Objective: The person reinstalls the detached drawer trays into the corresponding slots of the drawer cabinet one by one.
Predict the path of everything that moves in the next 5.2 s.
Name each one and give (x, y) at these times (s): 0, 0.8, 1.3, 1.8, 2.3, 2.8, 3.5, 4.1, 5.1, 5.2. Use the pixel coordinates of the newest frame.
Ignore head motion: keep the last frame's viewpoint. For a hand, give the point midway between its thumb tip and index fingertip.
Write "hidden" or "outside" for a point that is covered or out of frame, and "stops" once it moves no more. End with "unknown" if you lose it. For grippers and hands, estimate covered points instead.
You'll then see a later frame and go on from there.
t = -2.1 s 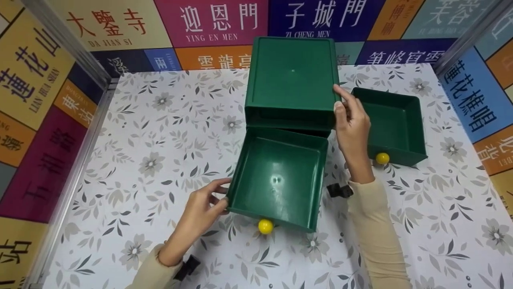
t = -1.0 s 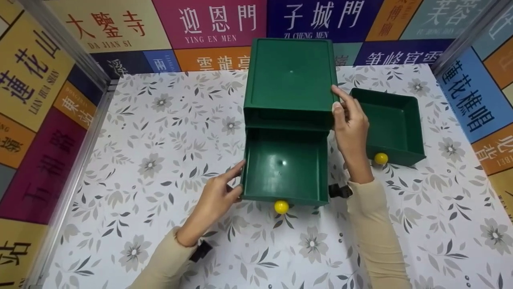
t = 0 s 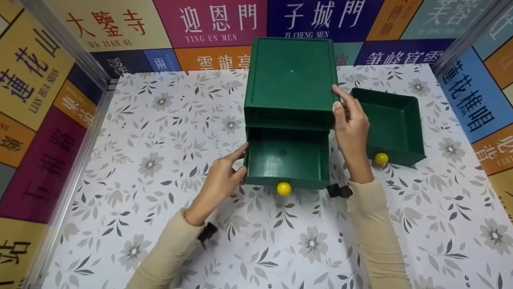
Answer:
green drawer with yellow knob: (287, 159) (287, 149) (287, 150) (289, 149) (289, 150) (289, 148) (290, 144) (290, 143) (289, 139) (289, 139)
left hand: (250, 150) (252, 133) (268, 139) (298, 153) (297, 152) (297, 148) (298, 133) (297, 137) (291, 140) (291, 139)

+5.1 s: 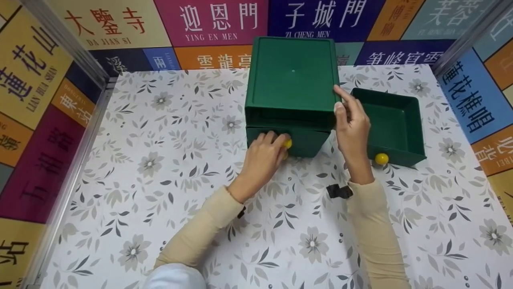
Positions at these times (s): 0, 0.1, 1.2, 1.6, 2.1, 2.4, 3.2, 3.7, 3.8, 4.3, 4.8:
green drawer cabinet: (291, 95) (291, 95) (291, 95) (291, 95) (291, 95) (291, 95) (290, 96) (287, 99) (287, 100) (285, 102) (282, 105)
left hand: (292, 140) (292, 139) (292, 137) (291, 129) (266, 96) (258, 83) (257, 86) (253, 93) (253, 95) (252, 102) (249, 105)

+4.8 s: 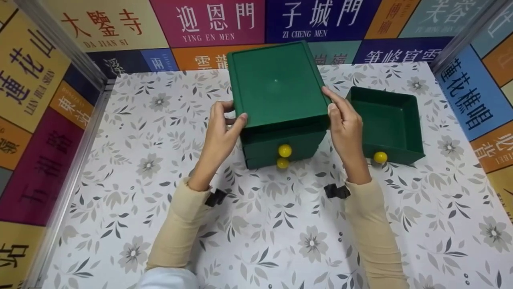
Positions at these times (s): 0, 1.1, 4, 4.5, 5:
green drawer with yellow knob: (386, 125) (378, 127) hidden (391, 174) (381, 182)
right hand: (332, 93) (385, 100) unknown

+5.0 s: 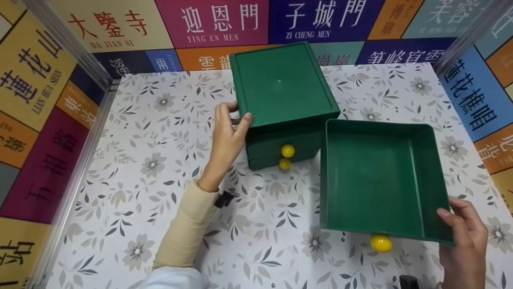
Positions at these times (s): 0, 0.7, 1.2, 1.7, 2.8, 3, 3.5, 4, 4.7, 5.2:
green drawer with yellow knob: (384, 181) (351, 175) (322, 171) (299, 170) (302, 162) (300, 159) (298, 151) (296, 145) stops
right hand: (442, 194) (409, 189) (378, 183) (354, 179) (355, 156) (353, 150) (347, 131) (344, 120) (349, 124) (302, 151)

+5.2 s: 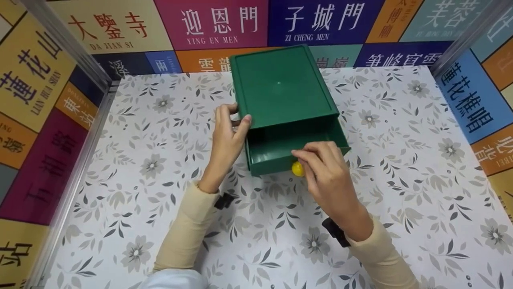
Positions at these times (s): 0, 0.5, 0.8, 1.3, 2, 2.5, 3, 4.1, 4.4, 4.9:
green drawer cabinet: (282, 100) (282, 100) (282, 100) (282, 100) (282, 100) (282, 100) (282, 100) (283, 98) (282, 93) (283, 87)
green drawer with yellow knob: (267, 150) (267, 150) (267, 150) (267, 150) (267, 150) (267, 150) (267, 150) (282, 139) (280, 134) (280, 128)
green drawer with yellow knob: (295, 146) (295, 145) (293, 141) (290, 136) (288, 133) (287, 134) (288, 132) (285, 121) (285, 115) (286, 108)
left hand: (250, 107) (250, 107) (249, 108) (249, 108) (250, 109) (252, 126) (251, 127) (247, 113) (247, 106) (248, 100)
right hand: (301, 152) (298, 149) (296, 140) (292, 126) (292, 117) (292, 117) (307, 116) (328, 125) (327, 121) (327, 115)

